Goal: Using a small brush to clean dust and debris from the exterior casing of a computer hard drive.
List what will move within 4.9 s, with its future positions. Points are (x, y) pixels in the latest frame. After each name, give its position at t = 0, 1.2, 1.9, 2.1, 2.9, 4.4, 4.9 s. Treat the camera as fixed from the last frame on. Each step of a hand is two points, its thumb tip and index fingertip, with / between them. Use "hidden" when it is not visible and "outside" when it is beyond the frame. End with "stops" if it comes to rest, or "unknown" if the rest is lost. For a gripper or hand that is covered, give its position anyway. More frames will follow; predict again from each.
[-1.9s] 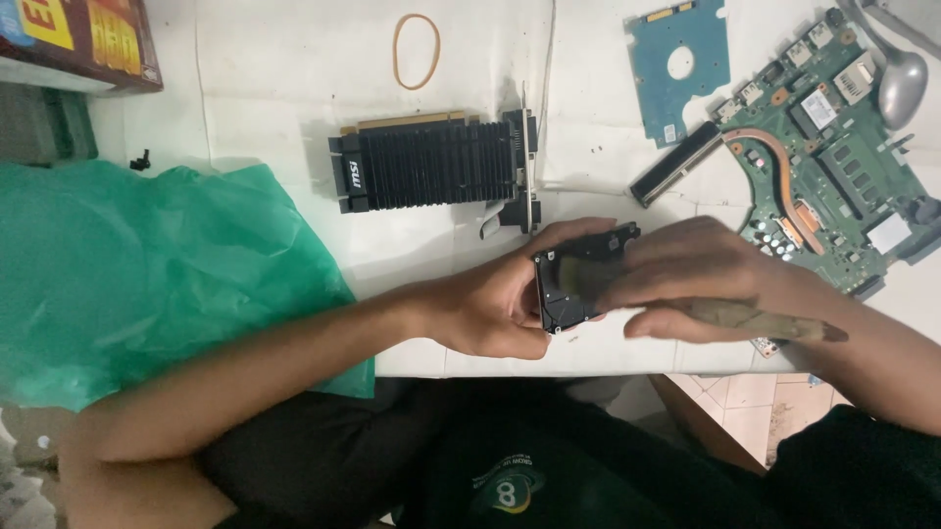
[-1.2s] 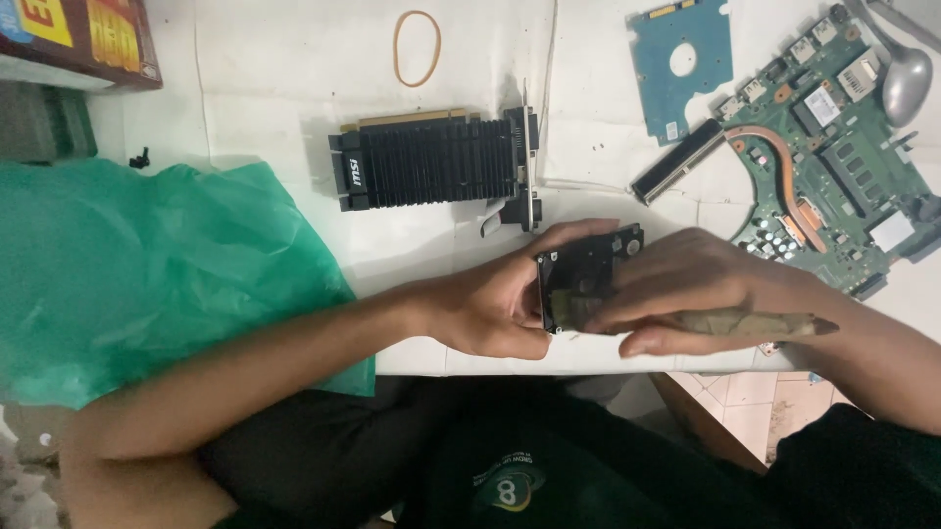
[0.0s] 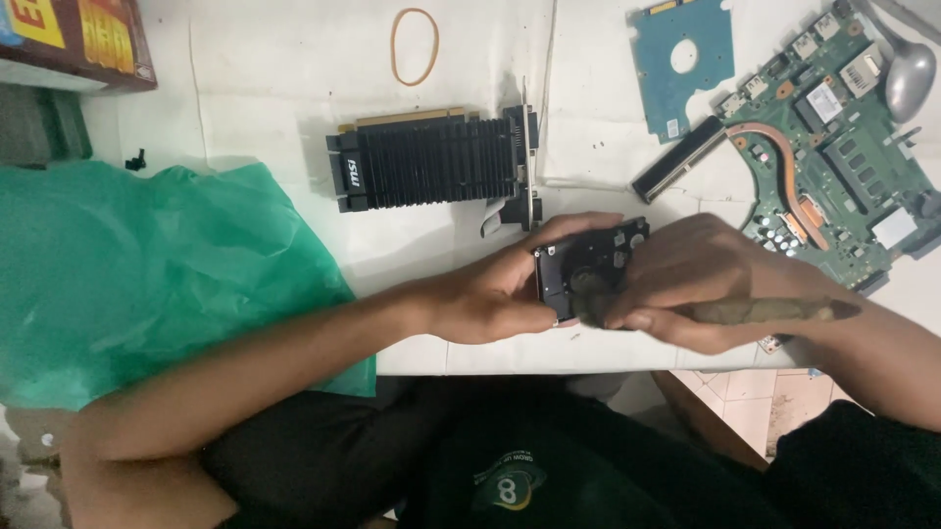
black laptop hard drive: (590, 272) (577, 280) (570, 273) stops
small wooden-handled paintbrush: (716, 309) (769, 307) (776, 292) (775, 292) (746, 307) (748, 315) (776, 287)
left hand: (557, 316)/(619, 220) (571, 320)/(602, 240) (561, 314)/(595, 232) (565, 315)/(596, 233) (566, 319)/(600, 242) (570, 306)/(602, 233) (567, 309)/(599, 231)
right hand: (624, 319)/(614, 330) (674, 300)/(668, 321) (691, 281)/(676, 302) (686, 278)/(675, 300) (651, 316)/(645, 325) (643, 320)/(642, 328) (686, 278)/(680, 299)

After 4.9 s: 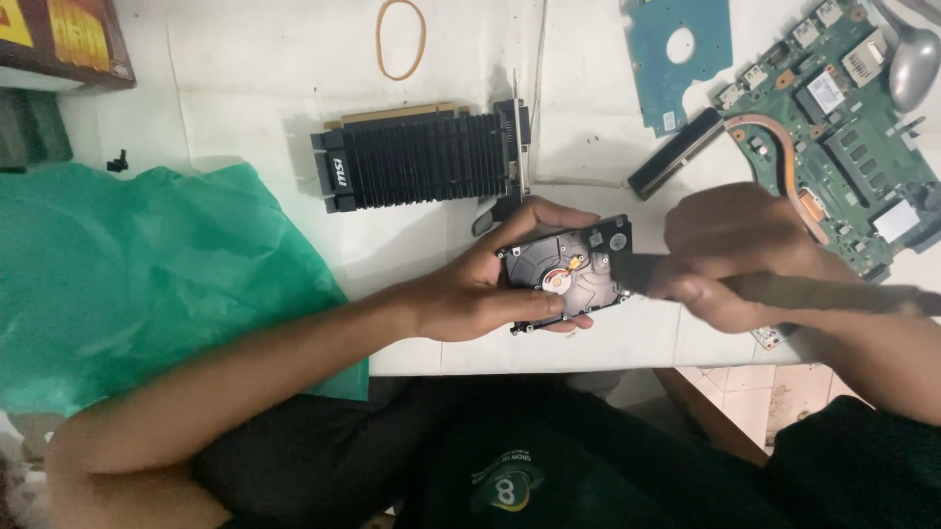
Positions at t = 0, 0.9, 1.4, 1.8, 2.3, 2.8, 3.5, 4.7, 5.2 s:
black laptop hard drive: (568, 273) (571, 281) (561, 285) (559, 284) (559, 286) (558, 283) (562, 290) (571, 248) (575, 261)
small wooden-handled paintbrush: (775, 289) (792, 280) (811, 263) (807, 291) (799, 321) (800, 295) (793, 311) (785, 267) (715, 299)
left hand: (561, 311)/(594, 230) (563, 318)/(596, 245) (571, 327)/(576, 312) (568, 322)/(575, 295) (568, 325)/(581, 287) (567, 322)/(577, 282) (571, 325)/(590, 293) (570, 294)/(597, 256) (572, 311)/(600, 207)
right hand: (682, 281)/(677, 300) (694, 278)/(677, 304) (781, 256)/(707, 264) (773, 294)/(695, 298) (723, 335)/(672, 339) (736, 298)/(686, 320) (688, 345)/(664, 356) (716, 233)/(682, 236) (623, 311)/(605, 284)

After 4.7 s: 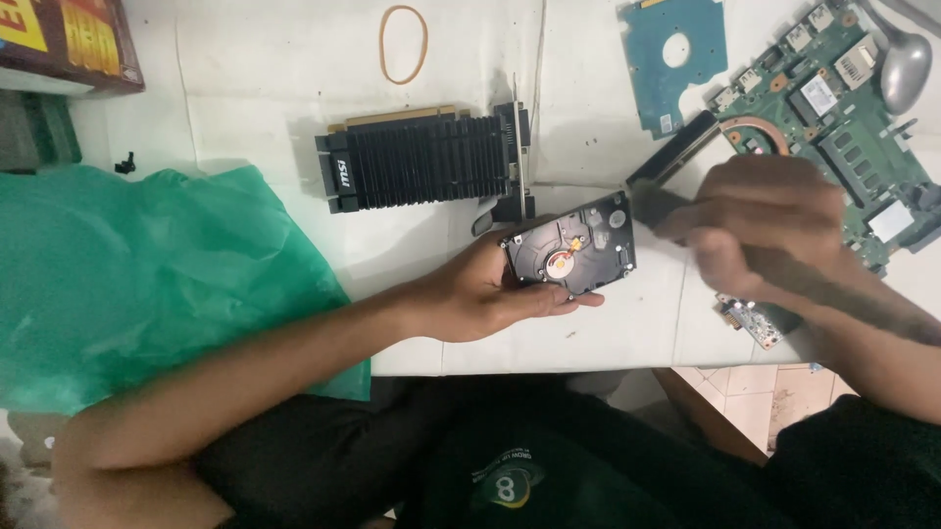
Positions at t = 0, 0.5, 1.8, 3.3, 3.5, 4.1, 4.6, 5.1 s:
small wooden-handled paintbrush: (779, 267) (711, 299) (743, 263) (742, 279) (714, 301) (724, 293) (746, 270) (716, 299)
left hand: (570, 295)/(596, 258) (572, 312)/(598, 209) (563, 300)/(598, 257) (556, 318)/(597, 248) (564, 311)/(599, 230) (561, 311)/(592, 242) (565, 308)/(598, 245) (564, 313)/(588, 276)
right hand: (711, 234)/(679, 238) (621, 311)/(603, 285) (656, 239)/(639, 250) (651, 268)/(637, 278) (620, 307)/(610, 309) (631, 294)/(617, 303) (657, 254)/(633, 265) (620, 304)/(616, 310)

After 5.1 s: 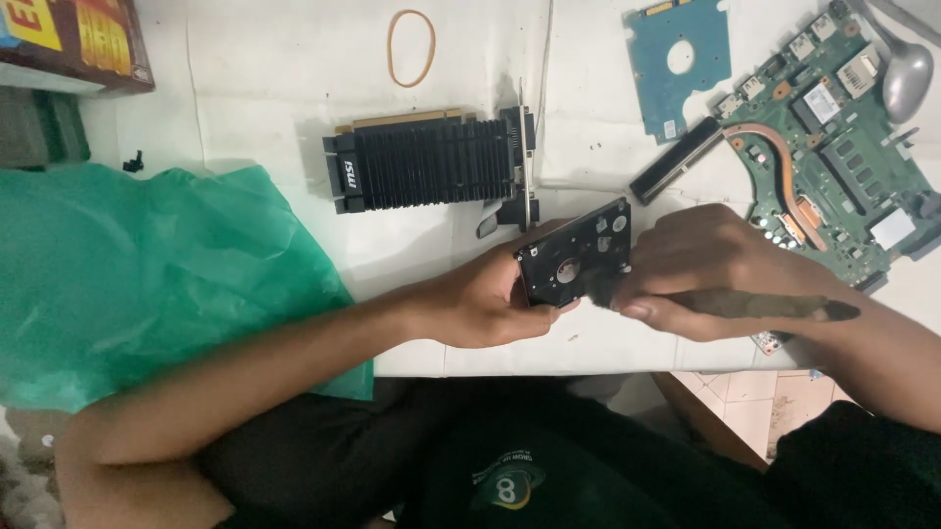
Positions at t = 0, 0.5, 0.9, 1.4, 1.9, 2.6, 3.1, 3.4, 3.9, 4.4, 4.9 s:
small wooden-handled paintbrush: (720, 301) (745, 279) (724, 301) (747, 281) (724, 301) (740, 282) (725, 300) (729, 293) (754, 270) (721, 312) (746, 274)
left hand: (568, 314)/(592, 278) (564, 311)/(602, 247) (566, 315)/(597, 263) (562, 309)/(601, 254) (565, 311)/(601, 241) (570, 299)/(600, 243) (568, 305)/(596, 237) (566, 305)/(595, 244) (568, 304)/(597, 242) (566, 302)/(598, 237) (566, 301)/(601, 247)
right hand: (625, 306)/(619, 312) (655, 266)/(631, 270) (631, 308)/(626, 315) (658, 264)/(651, 277) (630, 304)/(612, 305) (647, 277)/(637, 287) (632, 304)/(628, 314) (635, 299)/(623, 307) (660, 265)/(648, 273) (622, 309)/(619, 311) (652, 259)/(628, 265)

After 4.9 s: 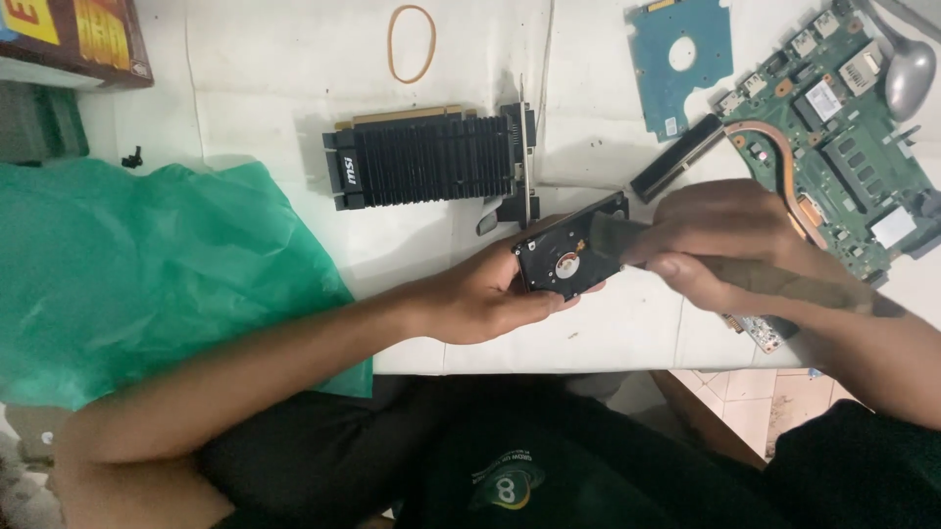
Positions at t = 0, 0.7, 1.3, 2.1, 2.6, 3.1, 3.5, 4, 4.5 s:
small wooden-handled paintbrush: (747, 273) (726, 292) (724, 295) (768, 259) (750, 270) (737, 279) (756, 269) (761, 284) (782, 256)
left hand: (567, 300)/(602, 247) (567, 300)/(598, 264) (569, 301)/(595, 256) (566, 299)/(597, 250) (568, 302)/(595, 247) (569, 303)/(601, 269) (567, 302)/(599, 253) (568, 306)/(602, 253) (564, 311)/(605, 262)
right hand: (653, 258)/(629, 265) (643, 301)/(621, 296) (633, 301)/(620, 309) (676, 231)/(677, 260) (655, 267)/(694, 284) (641, 279)/(692, 295) (661, 261)/(707, 280) (670, 267)/(665, 286) (709, 221)/(691, 252)

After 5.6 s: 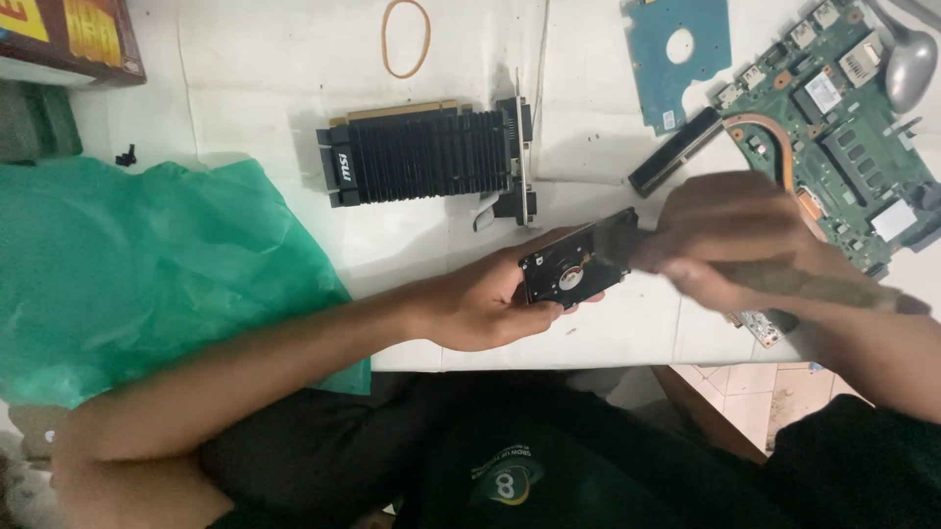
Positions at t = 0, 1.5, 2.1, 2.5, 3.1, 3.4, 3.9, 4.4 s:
black laptop hard drive: (579, 262) (577, 258) (577, 268) (577, 269) (576, 282) (579, 307) (592, 314) (578, 306)
small wooden-handled paintbrush: (760, 275) (743, 295) (776, 288) (788, 265) (778, 273) (755, 293) (756, 313) (713, 325)
left hand: (563, 310)/(605, 252) (562, 305)/(602, 252) (557, 314)/(605, 239) (553, 315)/(601, 260) (550, 323)/(599, 228) (550, 330)/(582, 274) (563, 332)/(610, 252) (561, 323)/(556, 320)
right hand: (671, 260)/(653, 272) (643, 296)/(652, 307) (673, 284)/(687, 308) (713, 238)/(681, 264) (690, 252)/(666, 274) (654, 291)/(631, 291) (666, 318)/(640, 311) (626, 329)/(636, 323)

